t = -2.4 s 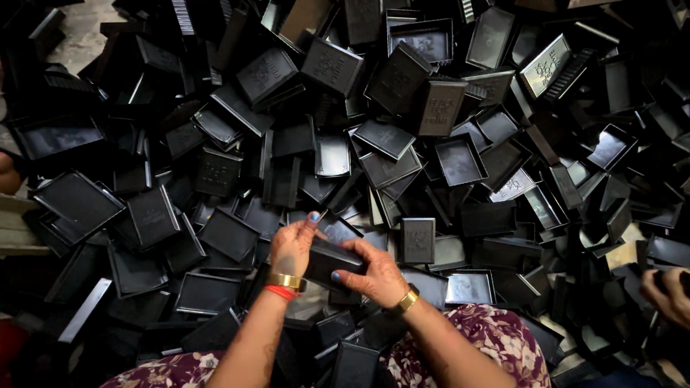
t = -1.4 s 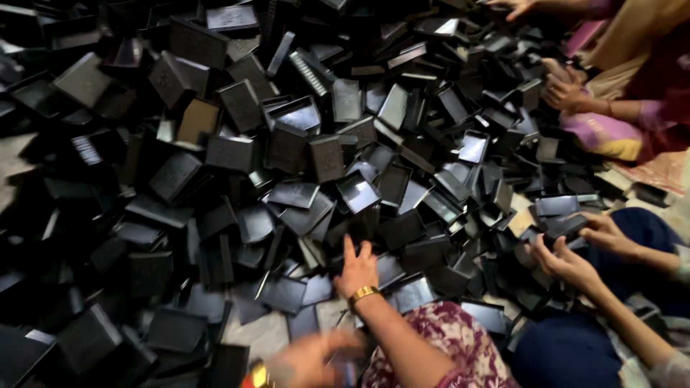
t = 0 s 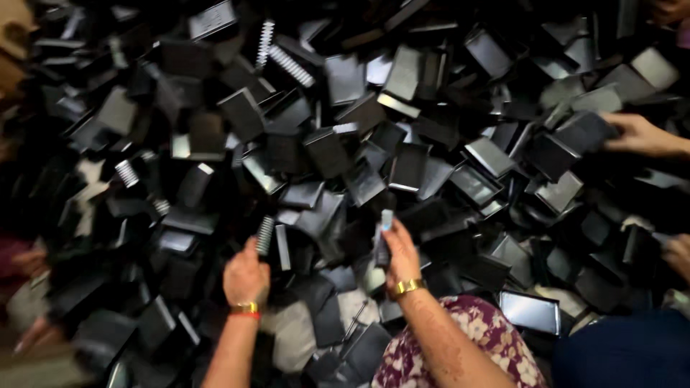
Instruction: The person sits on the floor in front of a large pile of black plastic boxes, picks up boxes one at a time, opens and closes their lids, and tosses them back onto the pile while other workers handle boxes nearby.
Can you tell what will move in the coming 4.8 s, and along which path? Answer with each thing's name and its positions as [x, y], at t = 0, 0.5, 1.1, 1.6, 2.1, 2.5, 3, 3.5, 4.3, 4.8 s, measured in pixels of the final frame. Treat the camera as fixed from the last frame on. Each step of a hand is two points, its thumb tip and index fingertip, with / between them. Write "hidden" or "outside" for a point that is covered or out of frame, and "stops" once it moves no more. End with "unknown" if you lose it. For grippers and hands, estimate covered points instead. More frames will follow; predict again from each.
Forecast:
black ribbed box half: [264, 236] [305, 344] hidden hidden hidden hidden hidden hidden hidden hidden
black plastic box half: [383, 239] [312, 332] hidden hidden hidden hidden hidden hidden hidden hidden
black plastic box lid: hidden hidden [291, 277] [290, 300] [294, 311] [307, 335] hidden hidden hidden hidden
black ribbed box half: hidden hidden [337, 280] [307, 286] [296, 308] [310, 324] hidden hidden hidden hidden
black ribbed box half: hidden hidden hidden hidden hidden hidden hidden [327, 266] [303, 301] [315, 321]
black plastic box lid: hidden hidden hidden hidden hidden hidden hidden [311, 306] [288, 297] [312, 326]
left hand: [263, 255]/[251, 228] [283, 323]/[287, 301] [285, 290]/[271, 268] [304, 320]/[295, 291] [303, 321]/[283, 294] [296, 313]/[297, 308] [298, 300]/[292, 290] [310, 315]/[299, 294] [302, 311]/[286, 285] [303, 304]/[301, 299]
right hand: [384, 216]/[383, 203] [307, 338]/[293, 317] [324, 274]/[322, 261] [305, 304]/[300, 274] [308, 331]/[300, 295] [315, 326]/[303, 317] [315, 303]/[312, 272] [323, 280]/[326, 245] [308, 317]/[303, 285] [320, 300]/[306, 281]

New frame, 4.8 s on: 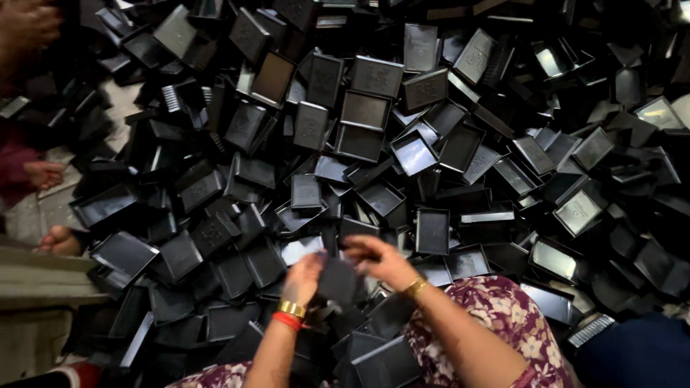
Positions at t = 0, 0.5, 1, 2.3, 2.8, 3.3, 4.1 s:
black plastic box lid: hidden hidden [285, 253] [328, 265] hidden hidden hidden
black ribbed box half: hidden hidden [371, 214] [336, 256] hidden hidden hidden
small black box lid: [306, 191] [306, 191] [306, 191] [306, 191] [306, 191] [309, 190] [313, 254]
black plastic box half: hidden hidden hidden hidden [405, 209] [389, 216] [349, 252]
left hand: [325, 263]/[322, 259] [303, 270]/[290, 259] [278, 255]/[268, 241] [327, 262]/[318, 255] [361, 298]/[364, 286] [331, 204]/[304, 186] [320, 270]/[304, 231]
right hand: [354, 258]/[342, 239] [353, 262]/[349, 253] [383, 213]/[387, 198] [339, 277]/[342, 251] [392, 207]/[394, 209] [375, 227]/[376, 202] [360, 256]/[351, 242]

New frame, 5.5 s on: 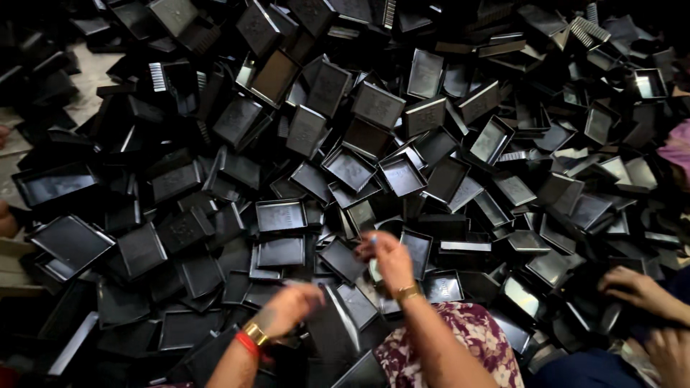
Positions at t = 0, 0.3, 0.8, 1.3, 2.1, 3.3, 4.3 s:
black plastic box half: hidden hidden [354, 220] [347, 231] [317, 261] hidden hidden
black plastic box tray: [280, 216] [280, 216] [266, 265] [276, 255] [307, 270] hidden hidden
left hand: [319, 294]/[328, 288] [294, 243]/[290, 226] [271, 275]/[252, 243] [286, 279]/[291, 249] [302, 268]/[294, 245] [299, 269]/[292, 254] [278, 259]/[272, 241]
right hand: [364, 237]/[360, 229] [366, 239]/[381, 215] [363, 221]/[375, 225] [361, 224]/[359, 228] [327, 288]/[331, 250] [376, 255]/[393, 220] [343, 279]/[351, 240]

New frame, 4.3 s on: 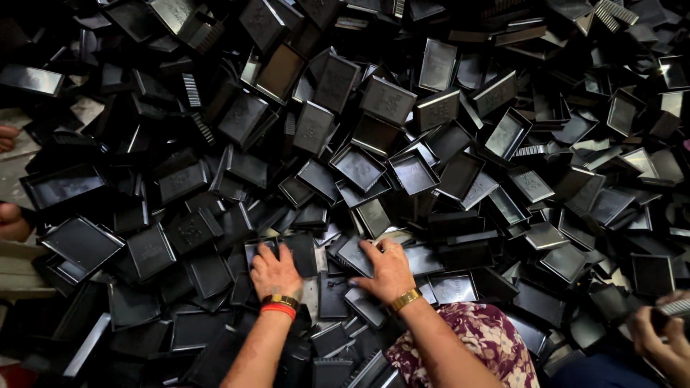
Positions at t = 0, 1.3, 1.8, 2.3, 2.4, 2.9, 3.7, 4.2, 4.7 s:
black plastic box lid: [296, 257] [338, 275] [362, 334] hidden hidden hidden hidden hidden hidden
black plastic box half: [357, 255] [345, 267] hidden hidden hidden hidden hidden hidden hidden
black ribbed box half: hidden hidden hidden hidden hidden [311, 253] [327, 260] [337, 287] hidden
black embossed box lid: hidden hidden hidden hidden hidden [366, 242] [338, 254] [342, 281] [339, 326]
left hand: [287, 258]/[280, 240] [333, 257]/[333, 254] [301, 258]/[291, 255] [305, 271]/[303, 236] [304, 273]/[304, 237] [311, 247]/[305, 228] [338, 279]/[327, 231] [325, 254]/[319, 253] [259, 239]/[242, 215]
right hand: [353, 278]/[360, 238] [370, 245]/[351, 238] [350, 255]/[355, 245] [360, 259]/[358, 218] [358, 259]/[342, 226] [374, 240]/[374, 223] [346, 274]/[342, 248] [341, 304]/[345, 271] [344, 313]/[344, 302]

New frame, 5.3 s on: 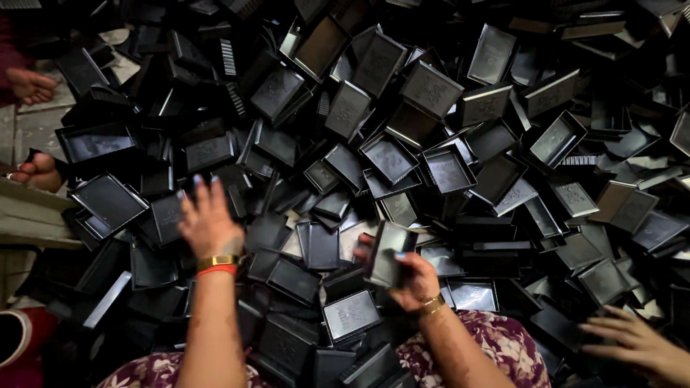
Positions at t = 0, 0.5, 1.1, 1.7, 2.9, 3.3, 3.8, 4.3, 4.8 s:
black ribbed box half: [389, 254] [369, 236] [365, 237] [370, 236] hidden hidden hidden hidden hidden
black embossed box lid: [210, 210] [330, 228] [346, 240] [366, 247] hidden hidden hidden hidden hidden
black plastic box half: hidden hidden hidden hidden [372, 248] [365, 245] [355, 249] [355, 243] [354, 236]
left hand: [243, 220]/[225, 176] [326, 239]/[318, 197] [358, 270]/[354, 210] [359, 243]/[346, 220] [221, 205]/[193, 195] [256, 211]/[240, 199] [259, 165]/[230, 108] [251, 196]/[238, 164] [246, 218]/[241, 174]
right hand: [398, 254]/[377, 233] [382, 253]/[372, 229] [372, 262]/[369, 235] [379, 251]/[384, 231] [383, 260]/[372, 239] [375, 262]/[367, 241] [366, 263]/[354, 241] [361, 255]/[351, 231] [362, 249]/[348, 225]

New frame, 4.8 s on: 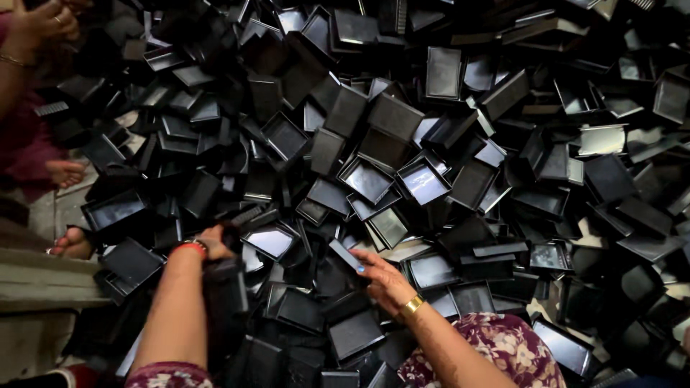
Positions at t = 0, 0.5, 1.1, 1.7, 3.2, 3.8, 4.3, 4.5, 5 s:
black plastic box half: [347, 257] [332, 278] [345, 277] [348, 285] hidden hidden hidden hidden hidden
black plastic box lid: [224, 282] [280, 283] [314, 275] [345, 292] hidden hidden hidden hidden hidden
left hand: [250, 256]/[242, 216] [260, 265]/[251, 248] [319, 286]/[306, 248] [330, 295]/[330, 270] [319, 293]/[321, 277] [341, 310]/[329, 267] [327, 282]/[325, 277] [310, 265]/[310, 265] [266, 260]/[250, 244]
right hand: [355, 268]/[342, 247] [345, 285]/[331, 264] [359, 297]/[348, 272] [356, 308]/[357, 269] [370, 274]/[360, 256] [354, 302]/[345, 275] [351, 306]/[351, 280] [355, 302]/[353, 280] [351, 308]/[349, 296]

